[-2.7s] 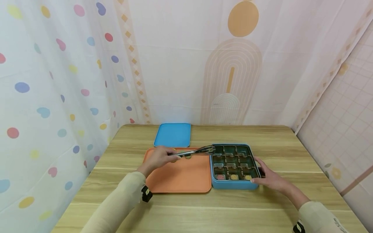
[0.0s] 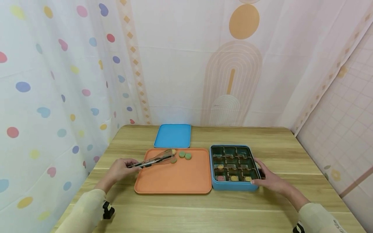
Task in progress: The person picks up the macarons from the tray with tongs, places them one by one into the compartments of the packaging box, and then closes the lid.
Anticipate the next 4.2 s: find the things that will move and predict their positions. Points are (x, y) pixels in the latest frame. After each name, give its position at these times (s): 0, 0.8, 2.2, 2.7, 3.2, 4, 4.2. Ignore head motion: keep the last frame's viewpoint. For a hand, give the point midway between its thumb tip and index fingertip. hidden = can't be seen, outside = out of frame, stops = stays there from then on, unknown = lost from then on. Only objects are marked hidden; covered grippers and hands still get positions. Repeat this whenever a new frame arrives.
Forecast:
metal tongs: (152, 161) (154, 163) (176, 154) (195, 152) (212, 154) (213, 155) (211, 151)
green macaron: (173, 161) (172, 159) (193, 149) (212, 148) (231, 152) (232, 154) (232, 167)
left hand: (133, 166) (135, 168) (156, 160) (175, 157) (191, 157) (193, 158) (190, 155)

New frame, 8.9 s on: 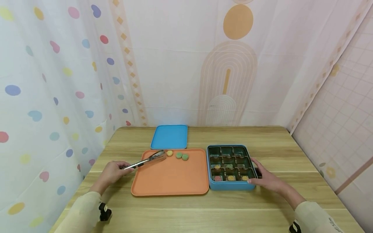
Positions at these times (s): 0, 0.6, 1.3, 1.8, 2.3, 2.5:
metal tongs: (144, 162) (148, 157) (160, 152) (177, 148) (196, 146) (203, 146)
green macaron: (161, 154) (165, 149) (177, 145) (194, 143) (213, 142) (220, 142)
left hand: (126, 168) (131, 164) (141, 160) (159, 155) (177, 152) (183, 152)

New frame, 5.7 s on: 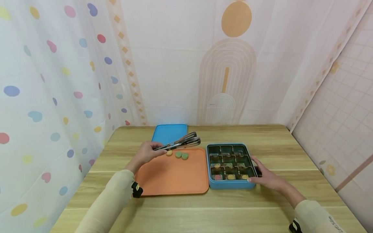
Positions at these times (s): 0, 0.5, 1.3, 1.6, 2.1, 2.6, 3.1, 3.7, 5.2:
metal tongs: (178, 144) (169, 146) (153, 153) (150, 155) (150, 157) (150, 159) (151, 158) (151, 157) (187, 145)
yellow macaron: (169, 153) (169, 153) (169, 153) (169, 153) (169, 153) (169, 153) (168, 152) (167, 150) (204, 141)
left hand: (159, 149) (150, 152) (136, 158) (132, 161) (132, 163) (133, 164) (133, 165) (133, 165) (168, 151)

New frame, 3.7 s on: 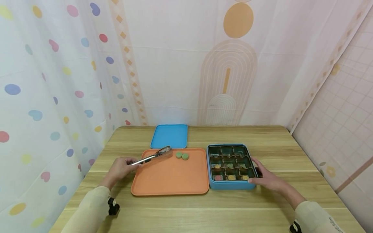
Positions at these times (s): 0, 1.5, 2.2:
metal tongs: (152, 157) (188, 145) hidden
yellow macaron: (167, 150) (205, 142) (216, 155)
left hand: (133, 164) (169, 151) unknown

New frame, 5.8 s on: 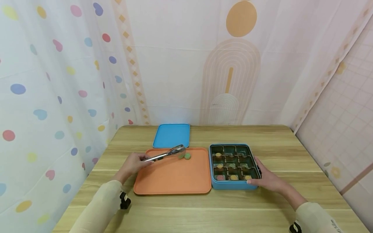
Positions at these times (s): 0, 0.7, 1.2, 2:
metal tongs: (164, 155) (163, 155) (172, 150) (193, 145)
green macaron: (181, 149) (179, 149) (188, 143) (209, 141)
left hand: (145, 161) (144, 161) (153, 156) (173, 152)

